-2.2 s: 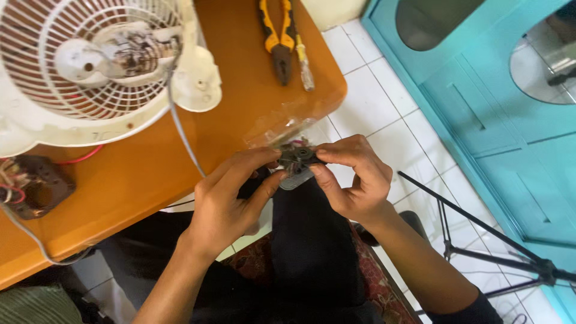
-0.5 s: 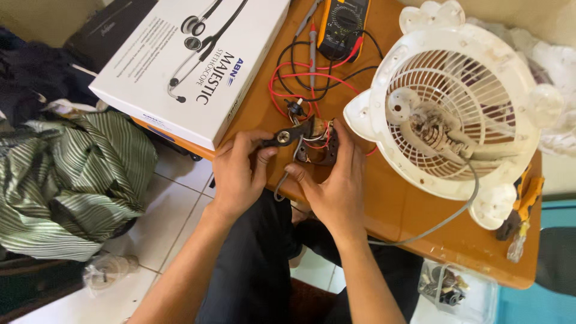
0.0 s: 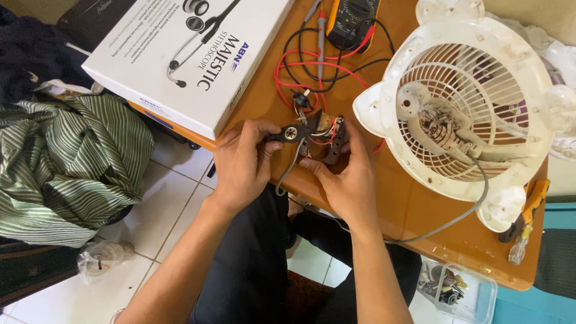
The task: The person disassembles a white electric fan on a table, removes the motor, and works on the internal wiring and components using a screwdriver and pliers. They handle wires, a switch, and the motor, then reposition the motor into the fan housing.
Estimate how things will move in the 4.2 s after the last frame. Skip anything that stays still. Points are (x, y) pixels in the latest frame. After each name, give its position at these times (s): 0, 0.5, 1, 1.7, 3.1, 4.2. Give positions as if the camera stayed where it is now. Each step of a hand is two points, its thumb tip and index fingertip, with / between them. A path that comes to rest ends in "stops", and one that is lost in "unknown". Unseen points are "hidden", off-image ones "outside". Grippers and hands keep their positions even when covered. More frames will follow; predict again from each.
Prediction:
black plastic bearing bracket: (291, 134) (292, 130) (306, 151) hidden (288, 122) (293, 138)
fan motor stator with wires: (324, 140) (344, 144) (346, 146) (348, 146) (343, 149) (347, 145)
black rotary switch with white shaft: (301, 99) (321, 103) (311, 100) (301, 104) (300, 110) (308, 106)
left hand: (280, 140)/(272, 130) (282, 140)/(272, 130) (302, 162)/(307, 144) (297, 160)/(312, 140) (288, 127)/(284, 121) (278, 135)/(275, 122)
right hand: (302, 163)/(343, 120) (317, 167)/(359, 125) (317, 178)/(364, 126) (316, 175)/(357, 129) (315, 181)/(356, 132) (324, 172)/(353, 130)

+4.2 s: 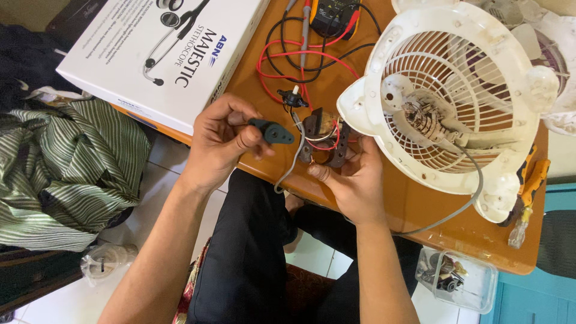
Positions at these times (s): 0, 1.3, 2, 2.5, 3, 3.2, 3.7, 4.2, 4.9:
black plastic bearing bracket: (273, 133) (256, 149) (261, 138) (273, 125) (283, 109) (285, 112) (283, 110) (278, 107) (262, 117)
fan motor stator with wires: (324, 139) (321, 140) (319, 141) (312, 150) (314, 144) (314, 142) (313, 143) (313, 140) (310, 145)
black rotary switch with white shaft: (292, 98) (285, 102) (289, 122) (309, 117) (311, 87) (304, 86) (301, 85) (295, 85) (296, 96)
left hand: (256, 131)/(254, 118) (275, 121)/(286, 112) (285, 142)/(294, 100) (308, 133)/(311, 100) (319, 105)/(307, 73) (315, 101)/(297, 75) (311, 97)/(292, 76) (303, 93)/(287, 76) (293, 112)/(286, 111)
right hand: (308, 167)/(336, 121) (308, 170)/(337, 117) (304, 171)/(331, 120) (301, 181)/(323, 123) (303, 177)/(329, 116) (303, 180)/(326, 113) (285, 169)/(325, 114) (302, 167)/(323, 111) (311, 146)/(323, 116)

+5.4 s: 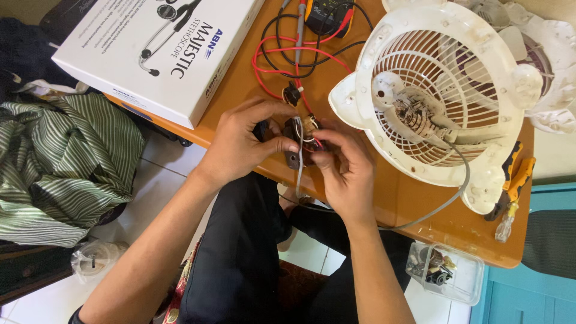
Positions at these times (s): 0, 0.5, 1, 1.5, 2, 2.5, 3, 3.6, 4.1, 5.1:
black rotary switch with white shaft: (292, 95) (290, 95) (292, 96) (294, 96) (294, 96) (302, 96) (300, 97) (304, 101) (303, 104) (302, 118)
left hand: (297, 149)/(294, 111) (298, 149)/(294, 112) (298, 144)/(297, 111) (301, 151)/(295, 111) (298, 147)/(299, 118) (294, 130)/(293, 109) (292, 137)/(304, 115) (289, 137)/(306, 111) (294, 138)/(308, 116) (275, 106)/(287, 104)
right hand: (318, 150)/(317, 135) (311, 149)/(316, 129) (308, 147)/(315, 136) (314, 146)/(317, 137) (295, 156)/(312, 127) (281, 159)/(312, 129) (274, 170)/(298, 134) (285, 171)/(302, 145) (287, 164)/(307, 145) (292, 145)/(320, 112)

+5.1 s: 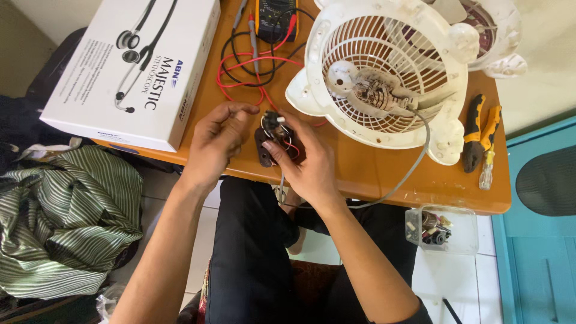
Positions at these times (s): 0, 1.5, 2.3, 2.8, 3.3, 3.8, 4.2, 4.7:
black plastic bearing bracket: hidden (466, 250) (470, 251) (391, 195) hidden hidden hidden hidden
left hand: (243, 117)/(255, 112) (460, 261)/(473, 239) (460, 257)/(464, 245) (384, 202)/(389, 184) (259, 131)/(244, 99) (274, 148)/(259, 110) (275, 148)/(259, 112) (277, 154)/(262, 120)
right hand: (266, 146)/(283, 112) (465, 257)/(483, 249) (472, 256)/(484, 253) (395, 196)/(403, 189) (282, 135)/(293, 109) (267, 129)/(274, 110) (264, 130)/(280, 107) (270, 135)/(279, 109)

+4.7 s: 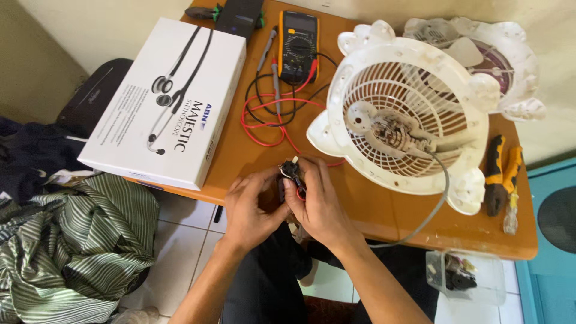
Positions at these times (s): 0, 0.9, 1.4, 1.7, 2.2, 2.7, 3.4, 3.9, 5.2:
fan motor stator with wires: (290, 187) (498, 113) (388, 157) (373, 161) (378, 154) (382, 149) (382, 153) (386, 159) (387, 161)
black rotary switch with white shaft: (290, 168) (573, 56) (399, 124) (378, 140) (378, 136) (374, 142) (361, 155) (365, 162) (352, 182)
white fan housing with grille: (405, 117) (399, 126) (398, 163) (396, 163) (396, 154) (385, 151) (396, 159) (398, 164) (403, 169)
left hand: (292, 198)/(278, 166) (351, 163)/(320, 135) (325, 203)/(298, 175) (324, 211)/(298, 183) (327, 207)/(301, 190) (326, 211)/(298, 197) (337, 216)/(310, 202) (339, 219)/(313, 200) (342, 226)/(311, 205)
right hand: (285, 182)/(294, 158) (558, 93)/(529, 79) (399, 149)/(414, 125) (382, 162)/(400, 137) (382, 160)/(395, 123) (376, 178)/(402, 132) (384, 178)/(385, 139) (389, 185)/(393, 147) (419, 182)/(408, 144)

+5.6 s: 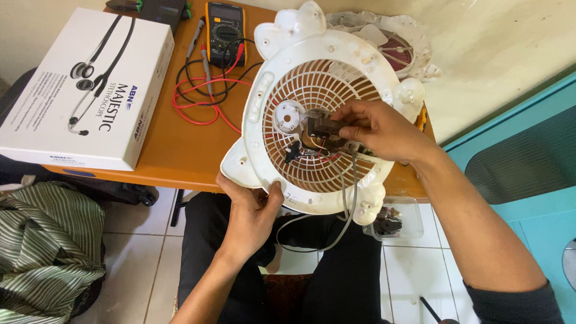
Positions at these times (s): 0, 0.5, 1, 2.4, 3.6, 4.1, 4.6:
fan motor stator with wires: (324, 130) (341, 106) (330, 114) (340, 127) (334, 156) (332, 168) (329, 169)
black rotary switch with white shaft: (292, 151) (299, 155) (295, 156) (306, 129) (300, 159) (284, 129) (297, 146)
white fan housing with grille: (322, 124) (318, 132) (318, 131) (324, 138) (323, 152) (331, 154) (333, 155)
left hand: (277, 183)/(247, 170) (276, 180)/(246, 168) (277, 175)/(204, 125) (316, 141)/(312, 128) (310, 165)/(299, 154) (293, 130)/(288, 120) (306, 152)/(301, 131)
right hand: (342, 134)/(332, 121) (369, 114)/(356, 92) (346, 136)/(342, 109) (339, 144)/(352, 133) (336, 188)/(332, 133) (339, 198)/(322, 148) (340, 201)/(313, 152)

